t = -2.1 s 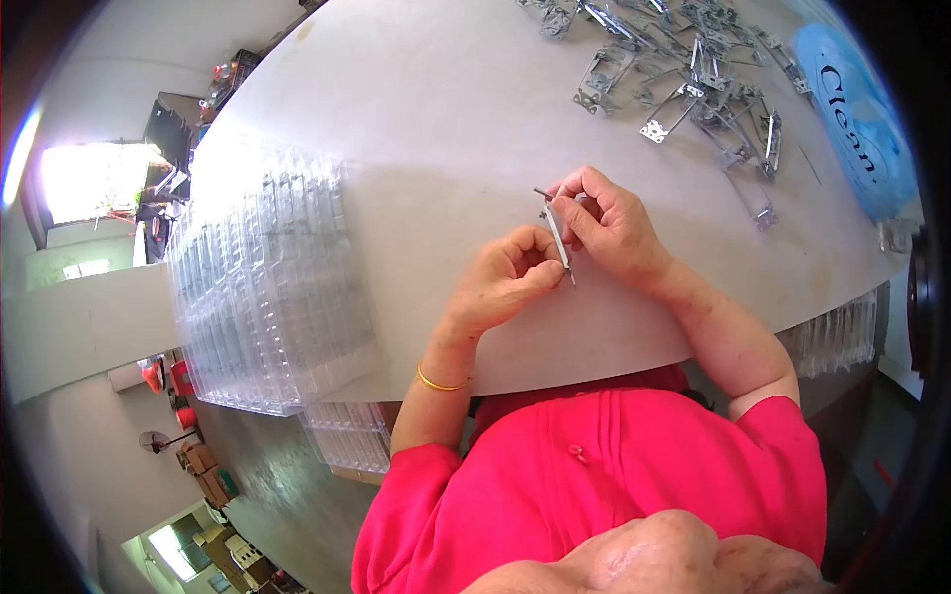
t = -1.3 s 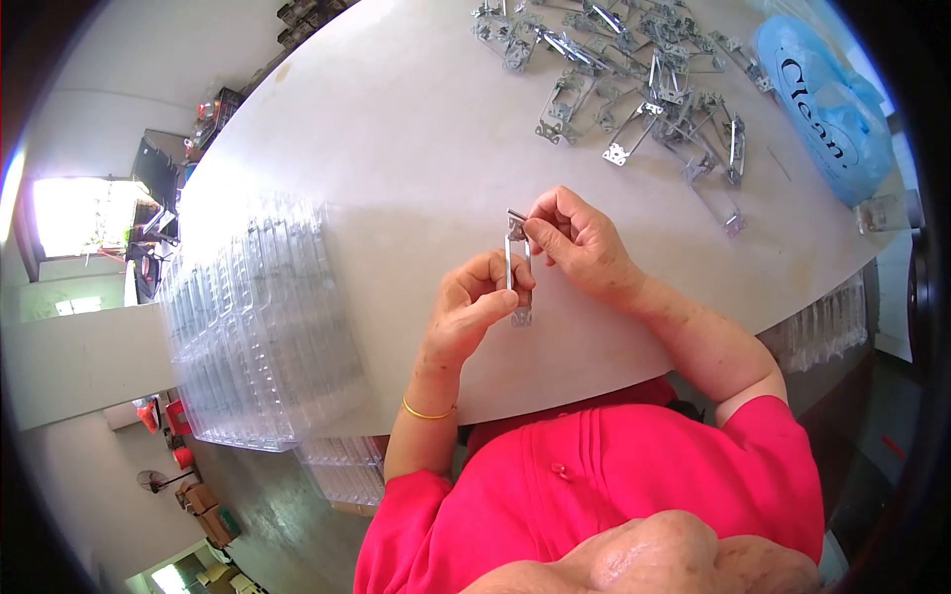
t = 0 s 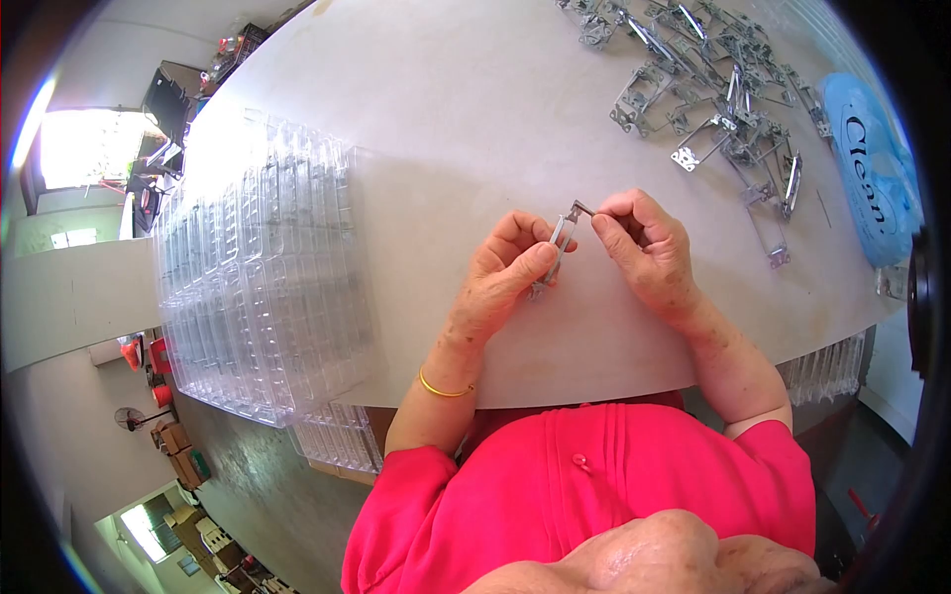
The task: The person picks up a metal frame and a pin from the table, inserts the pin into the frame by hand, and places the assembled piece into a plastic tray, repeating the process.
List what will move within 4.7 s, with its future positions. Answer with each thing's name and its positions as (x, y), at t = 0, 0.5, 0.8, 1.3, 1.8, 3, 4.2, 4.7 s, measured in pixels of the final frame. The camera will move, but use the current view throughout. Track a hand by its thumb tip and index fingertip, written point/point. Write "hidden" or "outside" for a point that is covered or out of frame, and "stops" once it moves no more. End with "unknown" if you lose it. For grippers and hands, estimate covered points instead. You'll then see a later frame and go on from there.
rectangular metal frame: (557, 249) (560, 252) (569, 263) (576, 290) (544, 252) (568, 268) (569, 253) (535, 236)
thin dark metal pin: (588, 211) (580, 216) (585, 228) (585, 231) (590, 219) (592, 236) (577, 232) (586, 217)
left hand: (548, 246)/(549, 239) (566, 270)/(562, 233) (572, 283)/(569, 243) (578, 304)/(584, 280) (527, 245)/(541, 245) (563, 281)/(563, 263) (563, 271)/(557, 248) (540, 251)/(521, 194)
right hand: (601, 224)/(606, 223) (599, 227)/(589, 220) (596, 238)/(595, 238) (596, 238)/(604, 242) (599, 226)/(597, 234) (604, 223)/(589, 244) (599, 236)/(611, 236) (600, 225)/(600, 234)

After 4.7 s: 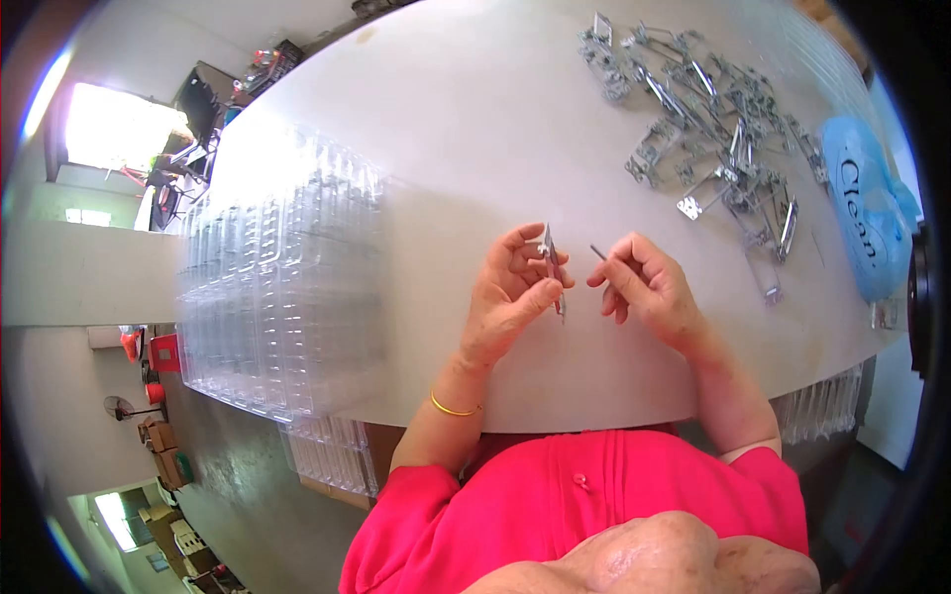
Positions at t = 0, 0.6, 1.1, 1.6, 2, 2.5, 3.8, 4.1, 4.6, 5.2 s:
rectangular metal frame: (554, 270) (561, 273) (572, 284) (583, 301) (575, 303) (572, 305) (570, 274) (570, 273) (578, 292) (589, 297)
thin dark metal pin: (600, 255) (594, 258) (601, 263) (610, 271) (608, 270) (611, 272) (600, 261) (599, 258) (595, 263) (638, 233)
left hand: (558, 284)/(544, 232) (562, 293)/(540, 225) (536, 273)/(563, 260) (557, 278)/(570, 285) (560, 286)/(571, 309) (560, 286)/(570, 311) (560, 277)/(565, 253) (563, 283)/(567, 256) (575, 304)/(580, 273) (586, 316)/(598, 284)
right hand: (612, 263)/(611, 272) (597, 273)/(598, 279) (607, 274)/(617, 271) (610, 279)/(620, 272) (610, 278)/(618, 270) (609, 281)/(617, 274) (613, 271)/(614, 266) (613, 272)/(614, 265) (603, 277)/(594, 271) (632, 243)/(632, 246)

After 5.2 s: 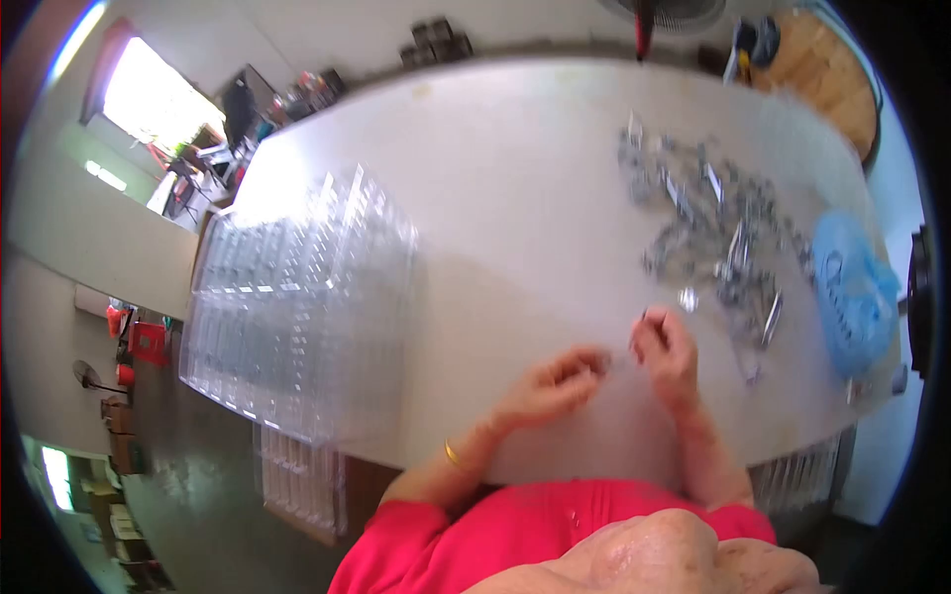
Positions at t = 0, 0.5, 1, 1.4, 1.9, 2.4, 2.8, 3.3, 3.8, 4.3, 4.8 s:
rectangular metal frame: (597, 368) (578, 356) (592, 353) (598, 376) (597, 390) (581, 364) (594, 355) (594, 360) (591, 366) (600, 378) (600, 380)
thin dark metal pin: (645, 318) (610, 337) (617, 342) (629, 349) (636, 346) (616, 338) (618, 347) (608, 342) (612, 355) hidden hidden
left hand: (593, 384)/(605, 358) (566, 345)/(586, 327) (584, 368)/(596, 344) (590, 389)/(604, 361) (593, 403)/(609, 381) (573, 352)/(590, 337) (586, 369)/(595, 342) (590, 380)/(600, 345) (586, 382)/(597, 343) (599, 399)/(604, 375) (596, 395)/(604, 374)
right hand: (640, 326)/(638, 329) (618, 345)/(619, 347) (625, 338)/(611, 339) (619, 348)/(615, 357) (625, 345)/(627, 354) (635, 338)/(637, 333) (618, 352)/(622, 343) (612, 353)/(599, 327) (611, 362)/(600, 329) (611, 384)/(609, 335) (611, 388)/(611, 333)

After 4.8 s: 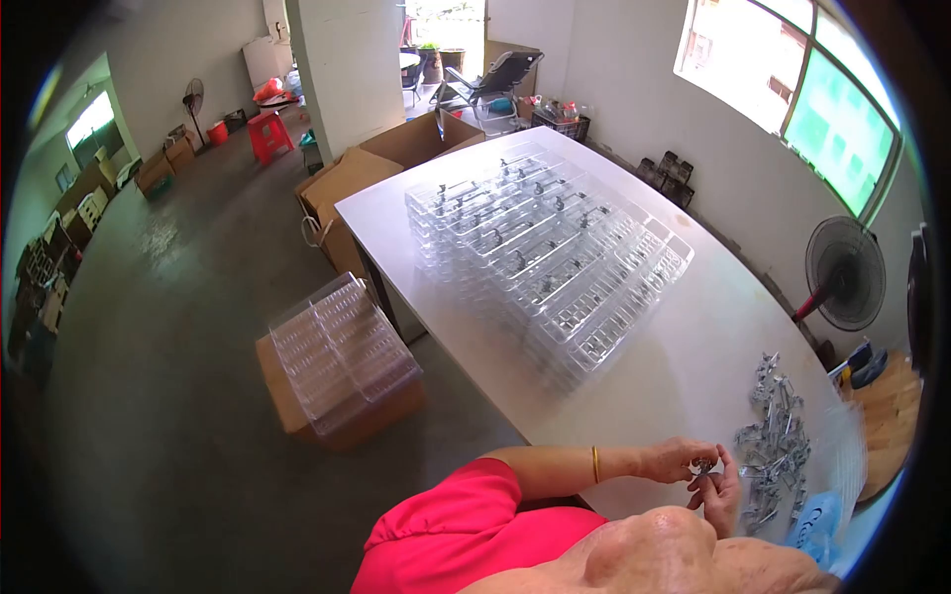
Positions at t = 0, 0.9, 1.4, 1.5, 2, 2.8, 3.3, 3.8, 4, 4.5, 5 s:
rectangular metal frame: (701, 469) (694, 461) (705, 464) (704, 466) (712, 476) (675, 458) (674, 455) (656, 490) (670, 496) (660, 343) (616, 217)
thin dark metal pin: hidden (698, 476) (723, 466) (723, 468) (729, 483) (709, 498) (704, 506) (702, 504) (702, 498) (684, 460) (674, 458)
left hand: (693, 477)/(712, 464) (692, 468)/(710, 452) (710, 475)/(723, 454) (711, 476)/(723, 455) (716, 460)/(714, 466) (654, 463)/(673, 455) (666, 462)/(661, 454) (648, 479)/(641, 476) (658, 490)/(649, 486) (630, 347)/(624, 347) (614, 211)/(602, 212)
right hand: (705, 477)/(721, 448) (704, 490)/(716, 452) (722, 469)/(718, 469) (721, 471)/(718, 472) (726, 484)/(724, 486) (704, 500)/(706, 500) (700, 508)/(703, 509) (697, 507)/(699, 508) (698, 500)/(701, 502) (683, 463)/(686, 464) (672, 461)/(676, 463)

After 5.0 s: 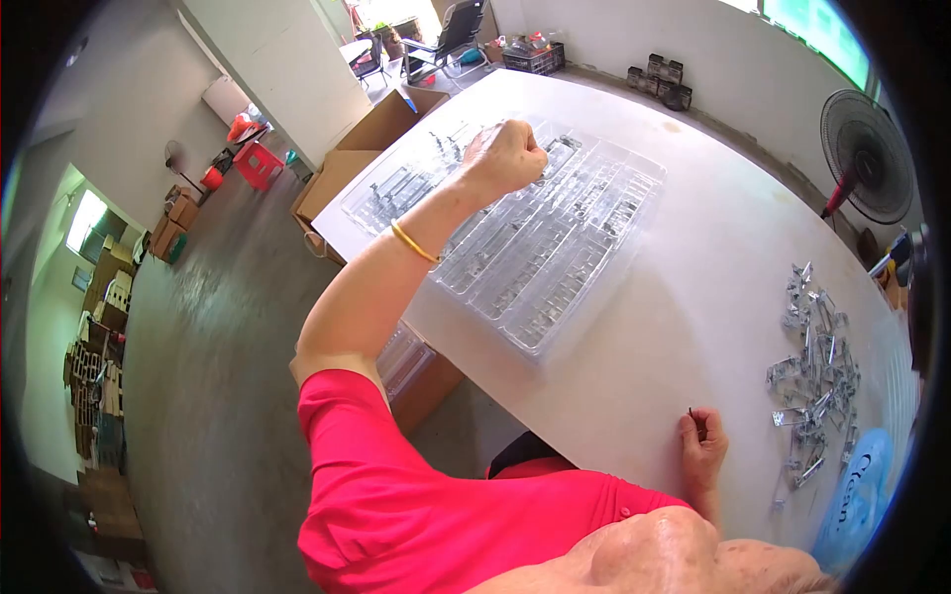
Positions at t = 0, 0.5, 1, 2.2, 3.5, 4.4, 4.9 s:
rectangular metal frame: (547, 160) (555, 161) (558, 165) (555, 179) hidden hidden hidden
thin dark metal pin: (691, 414) (689, 415) (689, 415) (689, 415) (690, 417) (738, 466) (738, 467)
left hand: (540, 155)/(529, 159) (551, 161)/(541, 165) (552, 164)/(538, 169) (523, 178)/(564, 181) (668, 442)/(703, 434) (776, 370)/(771, 361) (771, 367)/(766, 367)
right hand: (688, 419)/(693, 420) (688, 418)/(691, 421) (688, 418)/(692, 421) (690, 417)/(693, 419) (694, 425)/(695, 419) (736, 476)/(741, 470) (736, 476)/(742, 471)

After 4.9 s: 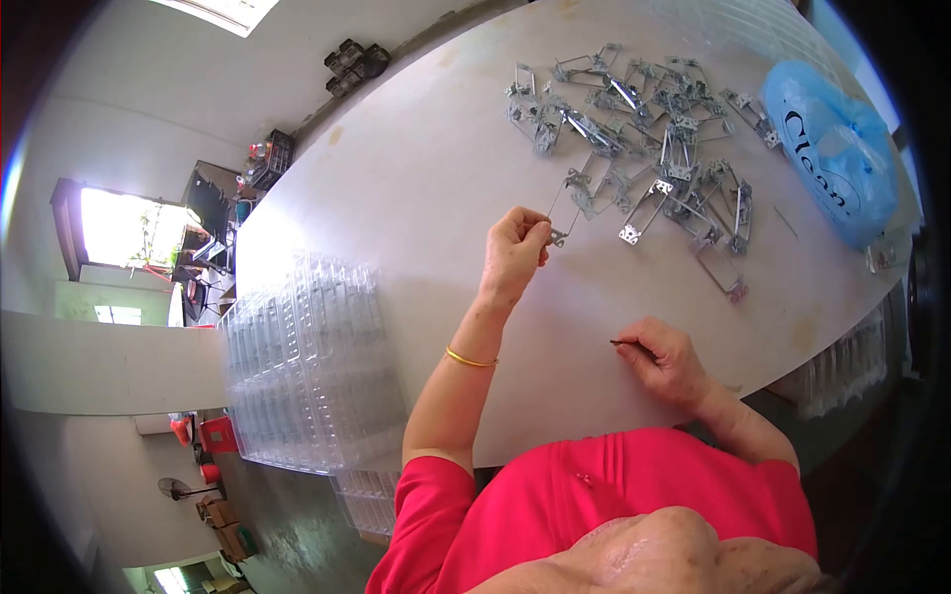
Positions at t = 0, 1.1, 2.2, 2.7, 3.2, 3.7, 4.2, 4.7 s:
thin dark metal pin: (618, 343) (596, 268) (535, 290) (537, 296) (536, 305) (535, 309) (534, 311) (542, 317)
rectangular metal frame: (566, 209) (559, 313) (515, 345) (518, 348) (514, 337) (516, 339) (525, 326) (531, 339)
left hand: (549, 225)/(551, 225) (530, 321)/(536, 321) (487, 324)/(494, 348) (496, 335)/(505, 352) (495, 325)/(511, 303) (509, 335)/(515, 303) (525, 349)/(528, 314) (526, 355)/(523, 323)
right hand: (626, 351)/(625, 343) (603, 283)/(600, 278) (538, 302)/(537, 297) (542, 308)/(539, 300) (546, 316)/(540, 300) (548, 318)/(543, 306) (544, 321)/(540, 308) (545, 324)/(547, 322)

